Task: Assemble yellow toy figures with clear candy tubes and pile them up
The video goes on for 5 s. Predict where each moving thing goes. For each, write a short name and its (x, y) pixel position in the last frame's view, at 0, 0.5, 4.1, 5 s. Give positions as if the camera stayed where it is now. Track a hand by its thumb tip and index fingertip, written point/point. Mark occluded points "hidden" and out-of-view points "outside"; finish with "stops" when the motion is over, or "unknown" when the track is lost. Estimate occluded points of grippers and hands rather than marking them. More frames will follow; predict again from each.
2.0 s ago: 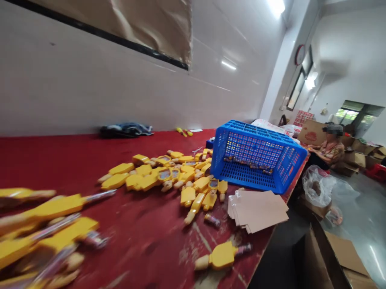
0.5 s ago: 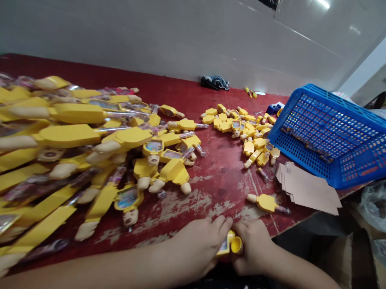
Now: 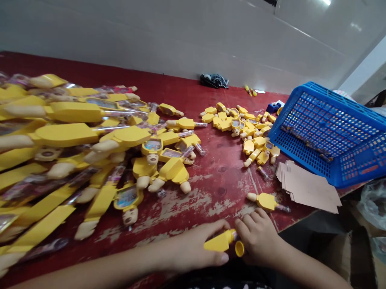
yellow toy figure: (218, 242) (216, 276) (88, 140) (88, 140)
clear candy tube: (234, 235) (231, 266) hidden (56, 119)
clear candy tube: (240, 248) (235, 287) (261, 230) (258, 213)
yellow toy figure: (254, 156) (254, 156) (256, 154) (220, 216)
left hand: (226, 263)/(229, 241) outside/(221, 276) (258, 159)/(258, 147) (228, 214)/(224, 198)
right hand: (241, 242)/(236, 230) (233, 272)/(233, 262) (259, 219)/(256, 220) (252, 215)/(252, 206)

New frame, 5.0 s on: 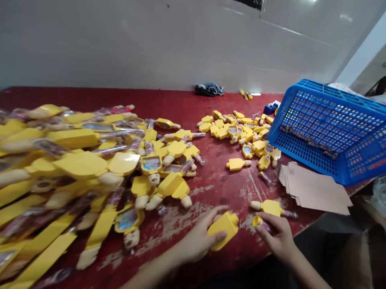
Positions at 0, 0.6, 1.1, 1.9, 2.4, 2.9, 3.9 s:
clear candy tube: (262, 225) outside outside (239, 271) (234, 245) hidden hidden
yellow toy figure: (223, 230) outside outside (214, 270) (203, 248) hidden hidden
clear candy tube: (265, 178) (265, 178) (265, 178) (265, 178) (265, 178) (255, 177) (229, 202)
left hand: (230, 228)/(226, 208) outside outside outside/(224, 247) (183, 244)/(198, 236) (120, 147)/(42, 122) unknown
right hand: (256, 227)/(255, 217) outside outside (229, 283)/(231, 276) (228, 256)/(226, 251) (253, 179)/(255, 181) (222, 205)/(228, 194)

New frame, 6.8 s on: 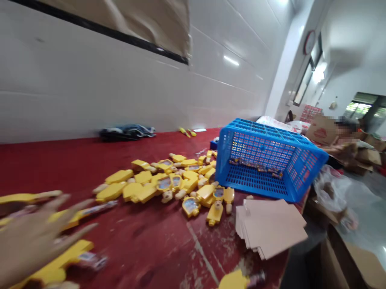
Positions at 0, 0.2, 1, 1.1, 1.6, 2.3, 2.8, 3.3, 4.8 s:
yellow toy figure: hidden hidden (99, 206) (98, 212) (123, 233) (140, 270) outside outside (232, 255)
yellow toy figure: hidden hidden (140, 218) (142, 227) (158, 260) outside outside outside outside
yellow toy figure: hidden hidden (162, 211) (166, 221) (188, 242) outside stops
clear candy tube: hidden hidden hidden hidden (233, 175) outside outside outside (244, 275)

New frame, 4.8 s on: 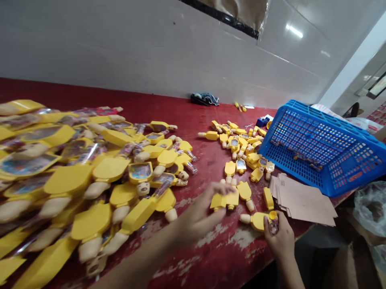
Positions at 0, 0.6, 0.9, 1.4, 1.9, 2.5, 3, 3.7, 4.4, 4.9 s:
yellow toy figure: (218, 201) (203, 233) (201, 276) (205, 266) outside outside outside (196, 267) (175, 265) hidden
clear candy tube: (273, 217) (246, 231) (227, 249) (228, 248) (223, 288) outside outside (209, 274) (202, 254) hidden
clear candy tube: (273, 228) (252, 243) (228, 267) (234, 265) outside outside (226, 285) (221, 288) (215, 266) (243, 251)
left hand: (214, 213)/(226, 203) (209, 249)/(207, 217) outside/(211, 251) (212, 274)/(215, 246) outside outside outside/(208, 284) (189, 253)/(204, 251) (164, 271)/(182, 247) (172, 175)/(165, 161)
right hand: (265, 218)/(270, 215) (247, 241)/(242, 227) (236, 252)/(231, 248) (238, 256)/(234, 248) outside/(230, 287) outside outside (208, 287)/(206, 287) (217, 262)/(214, 244) (234, 245)/(236, 255)

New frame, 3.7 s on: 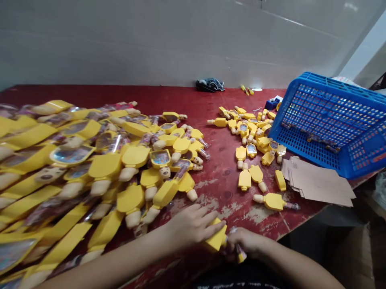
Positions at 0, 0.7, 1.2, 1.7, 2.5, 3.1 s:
yellow toy figure: (216, 235) (199, 232) hidden hidden hidden hidden
yellow toy figure: (244, 180) (244, 180) (244, 180) (234, 203) (209, 256) (211, 257)
clear candy tube: (228, 241) (221, 225) hidden hidden hidden hidden
clear candy tube: (239, 252) (232, 235) (257, 225) (253, 217) (233, 247) (236, 250)
left hand: (209, 224)/(222, 223) (190, 236)/(203, 219) (185, 159)/(177, 146) (226, 212)/(237, 195) (208, 277)/(219, 234) (196, 268)/(219, 234)
right hand: (228, 250)/(226, 250) (234, 232)/(230, 218) (248, 219)/(251, 227) (252, 214)/(249, 216) (231, 261)/(232, 238) (232, 266)/(231, 247)

